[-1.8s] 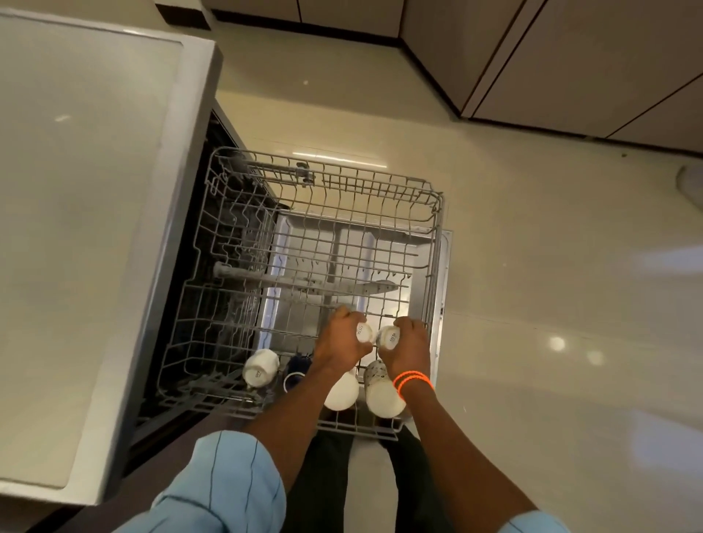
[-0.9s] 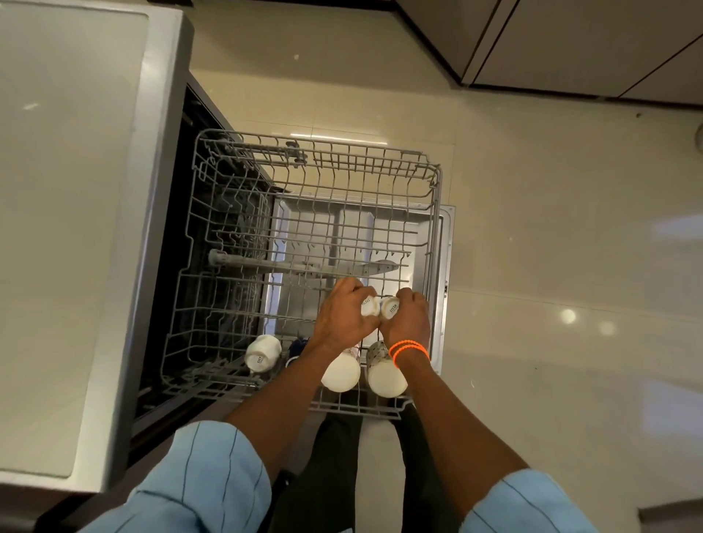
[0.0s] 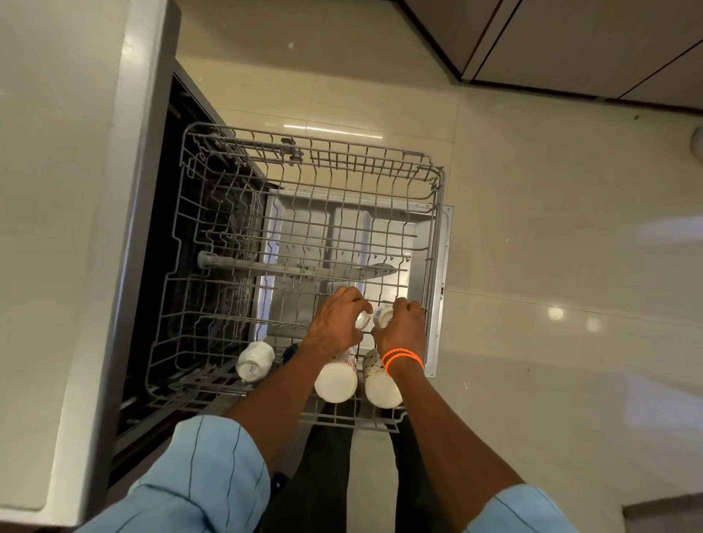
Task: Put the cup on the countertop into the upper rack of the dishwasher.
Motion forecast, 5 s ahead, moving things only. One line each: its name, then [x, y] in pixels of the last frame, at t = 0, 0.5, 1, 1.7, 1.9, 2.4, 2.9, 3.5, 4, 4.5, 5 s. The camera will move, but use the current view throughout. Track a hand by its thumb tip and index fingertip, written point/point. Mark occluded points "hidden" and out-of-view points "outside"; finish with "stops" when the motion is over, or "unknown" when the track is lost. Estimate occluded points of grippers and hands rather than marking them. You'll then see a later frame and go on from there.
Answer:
left hand: [362, 337]/[370, 310] [361, 339]/[364, 303] [327, 322]/[323, 300] outside outside outside outside outside outside outside outside
right hand: [374, 330]/[393, 308] [371, 329]/[392, 305] [362, 333]/[378, 309] outside/[149, 505] outside outside outside outside outside outside outside

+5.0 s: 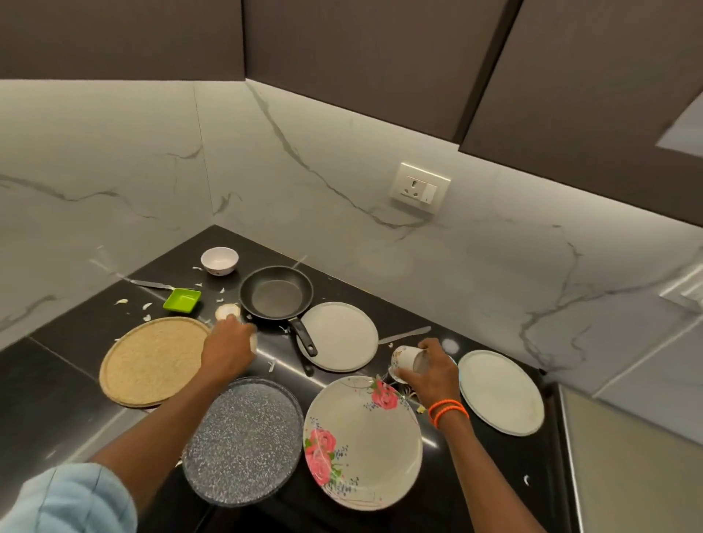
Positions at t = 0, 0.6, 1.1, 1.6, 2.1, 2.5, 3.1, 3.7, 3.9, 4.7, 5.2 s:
white floral teacup: [408, 363] [507, 466] outside outside outside outside outside outside outside outside outside
white gold-rimmed teacup: [249, 342] [447, 437] outside outside outside outside outside outside stops
left hand: [249, 353]/[253, 333] [466, 466]/[462, 424] outside outside outside outside outside outside outside outside outside
right hand: [396, 372]/[416, 349] [493, 476]/[516, 446] outside outside outside outside outside outside outside outside outside

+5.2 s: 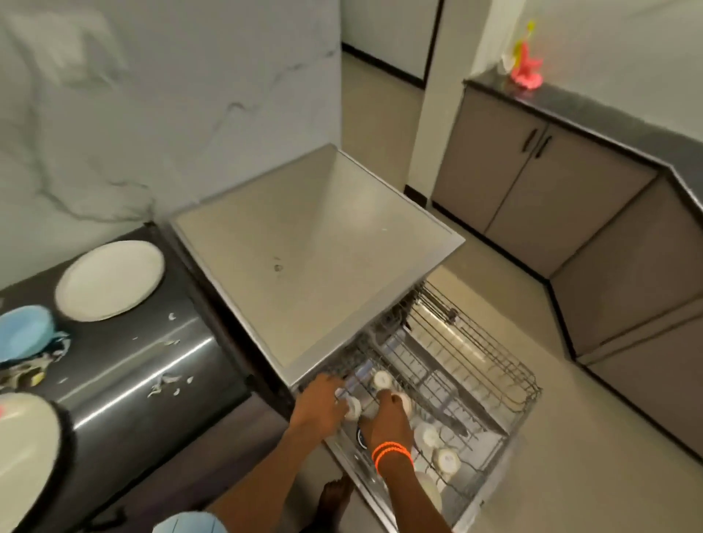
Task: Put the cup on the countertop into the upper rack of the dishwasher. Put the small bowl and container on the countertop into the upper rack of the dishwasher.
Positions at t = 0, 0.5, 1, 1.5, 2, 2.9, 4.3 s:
white gold-rimmed teacup: hidden outside outside outside outside outside [250, 414]
left hand: [345, 403]/[344, 394] [127, 531]/[132, 499] outside outside outside outside [249, 404]/[245, 396]
right hand: [359, 416]/[377, 393] [206, 502]/[218, 465] outside outside outside outside [233, 448]/[238, 403]

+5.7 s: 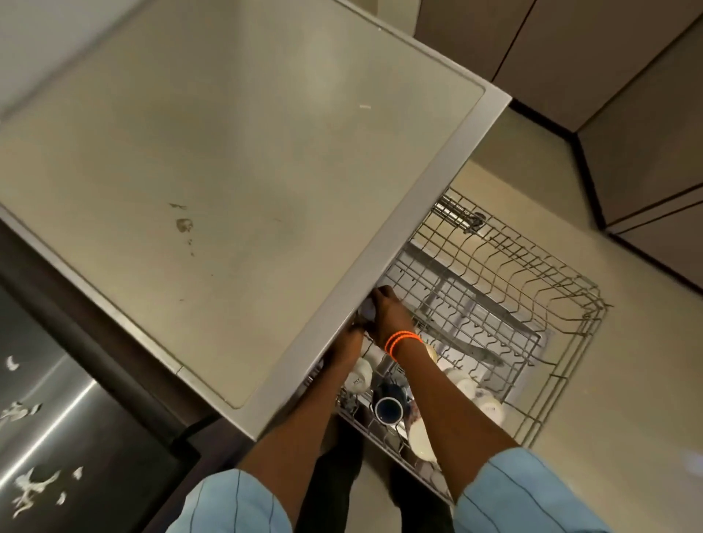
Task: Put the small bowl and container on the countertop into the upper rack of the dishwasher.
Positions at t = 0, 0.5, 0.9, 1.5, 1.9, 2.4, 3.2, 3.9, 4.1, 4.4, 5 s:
left hand: [364, 328]/[363, 321] [356, 327]/[356, 322] [374, 329]/[372, 329] [328, 463]/[324, 476] outside outside outside outside outside outside outside
right hand: [363, 326]/[366, 289] [362, 327]/[361, 290] [382, 344]/[385, 306] [359, 426]/[358, 381] outside outside outside outside outside outside outside

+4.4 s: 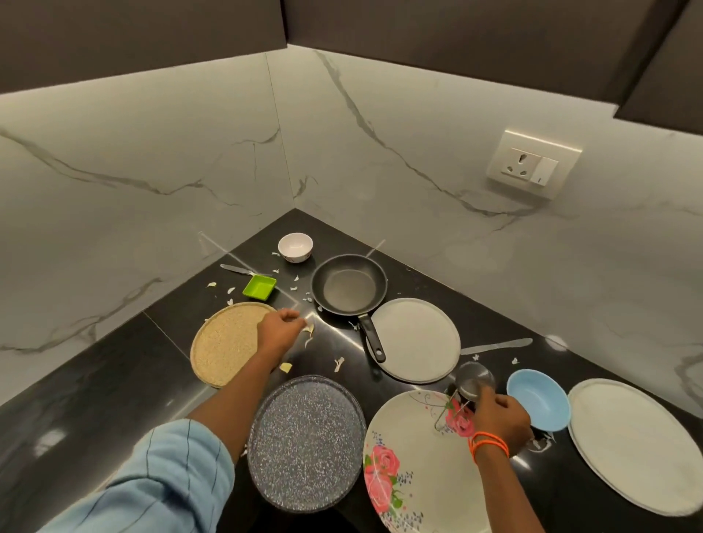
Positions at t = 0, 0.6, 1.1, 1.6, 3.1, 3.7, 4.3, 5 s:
green square container: [259, 287] [262, 286] [258, 285] [310, 297] outside outside outside outside
steel measuring cup with wire handle: [475, 381] [439, 374] [437, 379] [468, 387] outside hidden outside outside
left hand: [306, 323]/[302, 319] [255, 291]/[248, 285] [242, 292]/[239, 297] [300, 296]/[302, 300] outside unknown
right hand: [486, 389]/[479, 401] [446, 384]/[444, 385] [447, 386]/[441, 392] [472, 406]/[467, 403] outside unknown

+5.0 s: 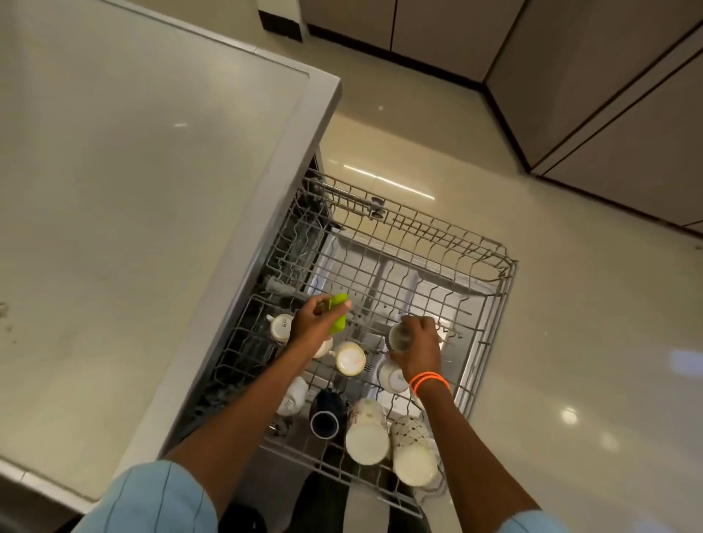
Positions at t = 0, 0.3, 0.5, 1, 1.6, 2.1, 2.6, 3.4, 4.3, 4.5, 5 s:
green square container: [338, 312] [349, 316] [351, 319] [349, 307] [348, 319] [345, 328] [345, 328] hidden hidden hidden hidden
left hand: [347, 305]/[336, 300] [367, 320]/[343, 302] [369, 321]/[343, 302] [365, 317]/[335, 296] [352, 307]/[329, 302] [300, 342]/[302, 365] outside outside outside outside outside
right hand: [388, 358]/[401, 323] [383, 359]/[402, 323] [380, 347]/[400, 319] [361, 347]/[368, 315] [369, 337]/[379, 311] [344, 365]/[358, 339] outside/[223, 510] outside outside outside outside

